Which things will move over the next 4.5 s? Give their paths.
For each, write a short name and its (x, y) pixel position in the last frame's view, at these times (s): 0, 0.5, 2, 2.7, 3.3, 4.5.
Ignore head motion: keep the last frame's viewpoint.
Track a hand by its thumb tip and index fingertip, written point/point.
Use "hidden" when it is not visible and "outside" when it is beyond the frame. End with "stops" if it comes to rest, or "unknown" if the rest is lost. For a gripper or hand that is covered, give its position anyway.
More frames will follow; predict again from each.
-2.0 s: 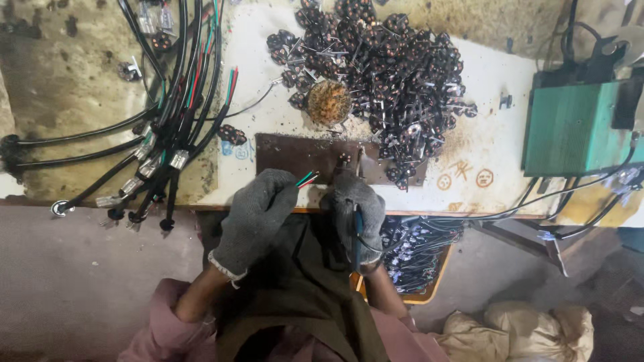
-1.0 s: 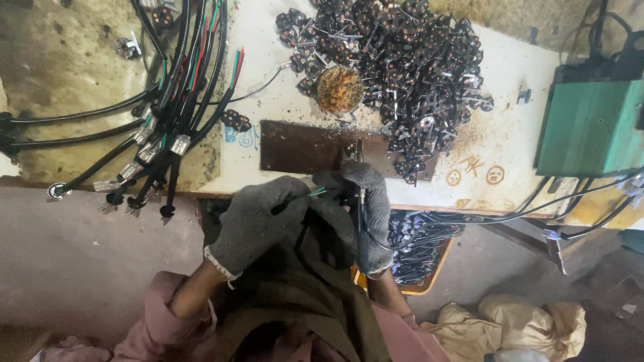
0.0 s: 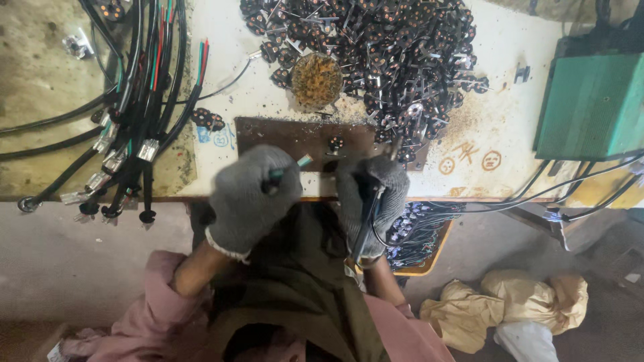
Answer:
soldering iron: (374, 206) (356, 186) (357, 207) stops
black cable with red and green wires: (282, 171) (261, 151) (292, 161) (306, 156) (306, 159) (304, 163)
small black round switch with metal bracket: (335, 144) (328, 155) (312, 152) hidden hidden hidden
left hand: (291, 163)/(280, 170) (280, 144)/(268, 141) (304, 160)/(296, 160) (311, 157)/(301, 157) (308, 164)/(302, 156) (309, 171)/(305, 155)
right hand: (343, 174)/(363, 165) (328, 158)/(343, 142) (337, 198)/(341, 179) (337, 193)/(341, 179) (333, 192)/(337, 179) (343, 193)/(341, 184)

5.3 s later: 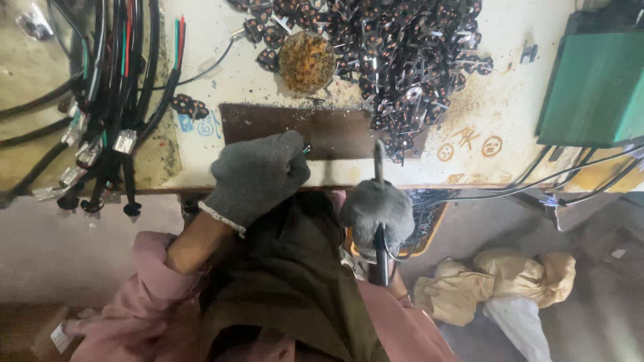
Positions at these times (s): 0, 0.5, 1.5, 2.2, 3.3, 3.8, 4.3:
soldering iron: (380, 216) (348, 175) (350, 191) (355, 187) (356, 182) (375, 199) (367, 187)
black cable with red and green wires: (302, 153) (302, 150) (285, 156) (301, 168) (296, 164) (250, 112) (267, 119)
small black round switch with metal bracket: hidden hidden (285, 137) (305, 152) (295, 146) (238, 77) (256, 77)
left hand: (297, 154)/(290, 159) (302, 162)/(293, 151) (276, 166)/(281, 153) (295, 179)/(295, 171) (288, 177)/(290, 173) (257, 116)/(250, 114) (281, 120)/(273, 110)
right hand: (364, 185)/(362, 177) (331, 152)/(335, 145) (304, 173)/(313, 160) (315, 171)/(335, 156) (307, 175)/(319, 159) (331, 166)/(344, 159) (335, 158)/(340, 154)

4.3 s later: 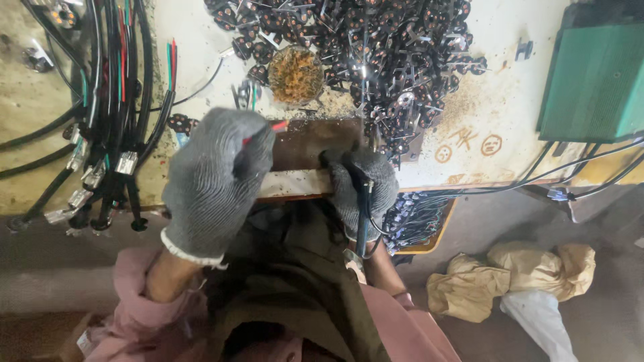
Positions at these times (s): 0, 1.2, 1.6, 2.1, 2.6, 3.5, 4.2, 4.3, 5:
soldering iron: (366, 191) (339, 189) (341, 188) (355, 209) (344, 212) (340, 213) (342, 215) (344, 217) (386, 176)
black cable with red and green wires: (258, 134) (303, 163) (304, 157) (301, 157) (303, 160) (304, 162) (305, 167) (305, 168) (276, 158)
small black round switch with metal bracket: (245, 95) (309, 158) (310, 154) (307, 156) (307, 157) hidden hidden hidden (281, 158)
left hand: (272, 134)/(264, 125) (292, 169)/(292, 162) (298, 163)/(295, 151) (297, 164)/(294, 155) (301, 166)/(297, 158) (306, 171)/(299, 159) (301, 175)/(298, 160) (300, 176)/(298, 160) (271, 158)/(267, 160)
right hand: (333, 163)/(338, 159) (308, 176)/(318, 154) (309, 175)/(324, 153) (331, 190)/(333, 175) (326, 200)/(326, 192) (328, 202)/(324, 191) (328, 207)/(325, 195) (331, 207)/(328, 197) (373, 131)/(364, 143)

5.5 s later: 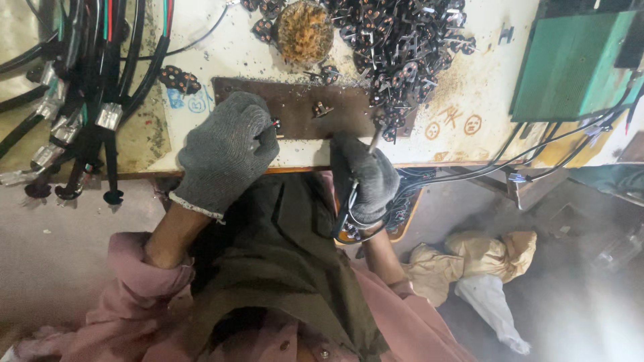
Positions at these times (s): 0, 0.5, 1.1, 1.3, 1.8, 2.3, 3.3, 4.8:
soldering iron: (357, 181) (347, 154) (389, 193) (358, 165) (380, 145) (367, 142) (370, 149) (350, 172)
black cable with red and green wires: (274, 126) (271, 124) (300, 135) (300, 136) (338, 85) hidden hidden hidden
black cable with red and green wires: hidden hidden hidden hidden hidden hidden (123, 138) (287, 165)
small black round switch with metal bracket: (278, 127) (276, 125) (304, 134) (303, 135) hidden hidden hidden hidden
left hand: (266, 130)/(262, 129) (265, 130)/(262, 129) (294, 142)/(291, 134) (294, 146)/(293, 138) (291, 97)/(284, 94) (86, 73)/(39, 22) (148, 158)/(134, 171) (280, 175)/(278, 160)
right hand: (339, 146)/(343, 136) (326, 136)/(342, 103) (347, 136)/(359, 121) (341, 128)/(358, 123) (345, 130)/(367, 122) (346, 119)/(359, 107) (351, 116)/(352, 114) (304, 165)/(332, 137)

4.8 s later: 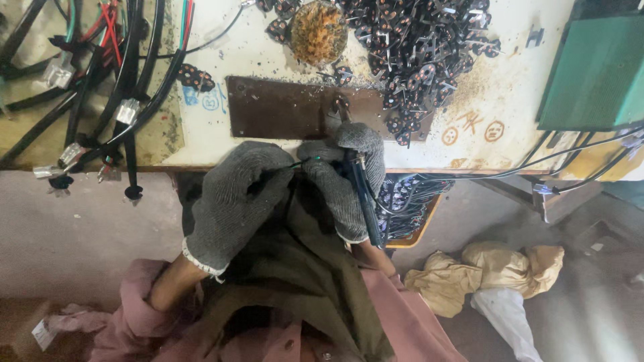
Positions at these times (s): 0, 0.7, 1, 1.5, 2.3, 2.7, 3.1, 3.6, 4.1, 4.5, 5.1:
soldering iron: (359, 176) (354, 180) (361, 177) (367, 176) (370, 153) (364, 155) (370, 176) (352, 182) (352, 184) (346, 185) (354, 179)
black cable with red and green wires: (294, 166) (285, 161) (293, 167) (300, 170) (276, 82) (261, 124) (283, 127) (295, 126) (293, 128) (299, 127) (302, 126)
small black round switch with metal bracket: (339, 104) (339, 104) (339, 104) (339, 104) (339, 104) (333, 118) (307, 118) (307, 118) (307, 118) (307, 118) hidden
left hand: (286, 176)/(284, 161) (264, 159)/(265, 151) (283, 174)/(283, 165) (290, 181)/(287, 169) (293, 76)/(284, 69) (278, 122)/(266, 120) (292, 133)/(288, 126) (293, 132)/(289, 125) (295, 134)/(288, 127) (300, 131)/(294, 122) (306, 130)/(294, 126)
right hand: (312, 166)/(342, 139) (302, 162)/(328, 140) (309, 166)/(330, 141) (314, 165)/(334, 140) (337, 126)/(376, 100) (338, 127)/(359, 116) (328, 158)/(344, 134) (335, 177)/(341, 160) (332, 179)/(337, 160) (328, 176)/(335, 160) (330, 168)/(336, 152)

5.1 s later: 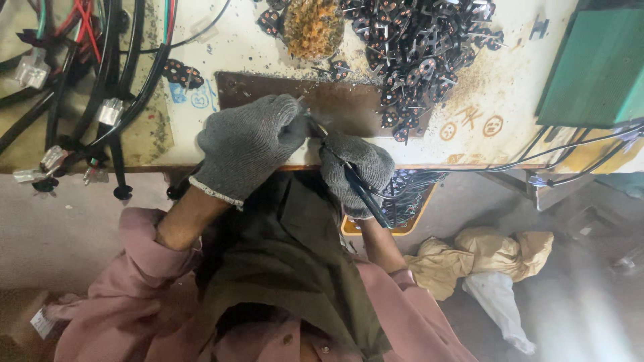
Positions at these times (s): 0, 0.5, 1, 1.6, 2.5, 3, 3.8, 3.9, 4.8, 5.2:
soldering iron: (350, 172) (341, 178) (343, 176) (349, 182) (380, 180) (350, 146) (346, 164) (346, 164) (354, 156) (362, 185)
black cable with red and green wires: (297, 121) (297, 121) (297, 121) (295, 122) (302, 135) (295, 139) (286, 141) (284, 134) (292, 135) (293, 139)
small black round switch with metal bracket: hidden hidden hidden hidden (315, 126) (310, 124) (302, 119) (291, 103) (293, 105) (303, 132)
left hand: (301, 125)/(290, 121) (299, 133)/(289, 116) (301, 132)/(292, 117) (303, 139)/(294, 111) (306, 137)/(302, 134) (318, 151)/(296, 134) (279, 148)/(286, 131) (278, 143)/(278, 133) (288, 146)/(285, 136) (279, 144)/(280, 153)
right hand: (326, 162)/(333, 145) (321, 170)/(329, 156) (323, 167)/(330, 149) (328, 171)/(335, 154) (349, 163)/(368, 142) (321, 135)/(351, 121) (303, 153)/(316, 135) (304, 151)/(325, 131) (311, 146)/(315, 135) (325, 155)/(324, 144)

